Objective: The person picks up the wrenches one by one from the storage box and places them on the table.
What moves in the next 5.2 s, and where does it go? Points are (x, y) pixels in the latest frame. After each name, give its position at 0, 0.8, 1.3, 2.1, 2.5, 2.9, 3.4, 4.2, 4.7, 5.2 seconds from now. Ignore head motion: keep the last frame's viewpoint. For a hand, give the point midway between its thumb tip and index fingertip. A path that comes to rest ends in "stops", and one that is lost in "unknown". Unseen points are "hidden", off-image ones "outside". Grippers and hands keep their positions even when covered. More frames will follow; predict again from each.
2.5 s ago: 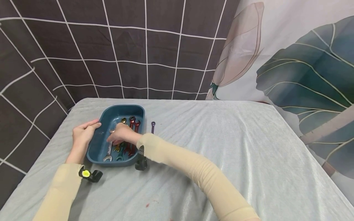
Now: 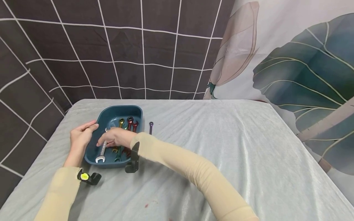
silver open-end wrench: (104, 146) (103, 146) (102, 145) (101, 144) (103, 144) (105, 145) (105, 144) (110, 140) (111, 139) (109, 137)
right hand: (104, 139) (104, 139) (101, 146) (101, 147) unknown

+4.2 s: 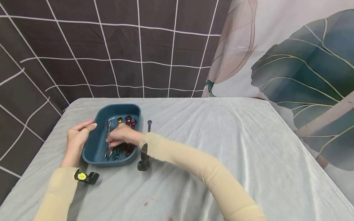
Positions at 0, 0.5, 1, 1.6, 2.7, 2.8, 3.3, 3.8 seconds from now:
silver open-end wrench: (108, 139) (109, 139) (107, 137) (108, 133) (121, 129) (122, 129) (129, 129) (133, 131)
right hand: (107, 142) (108, 142) (107, 139) (108, 136) (121, 131) (123, 131) (129, 130) (133, 132)

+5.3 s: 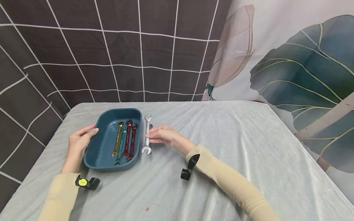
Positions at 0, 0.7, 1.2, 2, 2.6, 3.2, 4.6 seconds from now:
silver open-end wrench: (147, 134) (154, 137) (157, 137) (157, 140) stops
right hand: (148, 136) (156, 138) (158, 138) (159, 141) (160, 142) (162, 141) (150, 136)

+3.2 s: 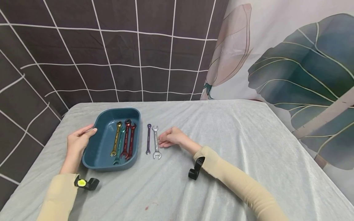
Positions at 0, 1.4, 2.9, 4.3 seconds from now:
right hand: (161, 140) (148, 135) (129, 131) (115, 133)

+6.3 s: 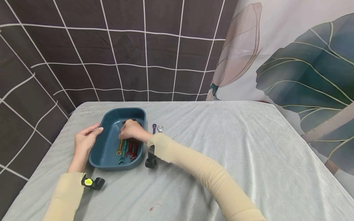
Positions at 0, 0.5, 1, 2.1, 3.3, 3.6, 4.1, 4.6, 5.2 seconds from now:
gold combination wrench: (122, 139) (122, 139) (121, 138) (118, 139) (110, 141) (109, 141) (108, 143) (106, 146) (106, 146)
right hand: (121, 137) (125, 135) (124, 135) (119, 140) (113, 137) (111, 139) (110, 139) (106, 142) (107, 142)

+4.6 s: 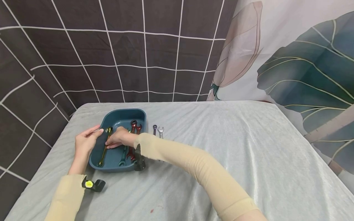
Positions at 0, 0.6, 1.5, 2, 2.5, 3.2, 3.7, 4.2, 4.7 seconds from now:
gold combination wrench: (106, 147) (106, 147) (108, 147) (108, 147) (109, 146) (110, 146) (111, 144) (115, 142) (118, 139)
right hand: (107, 143) (107, 143) (110, 142) (109, 142) (110, 143) (109, 143) (110, 141) (114, 137) (117, 135)

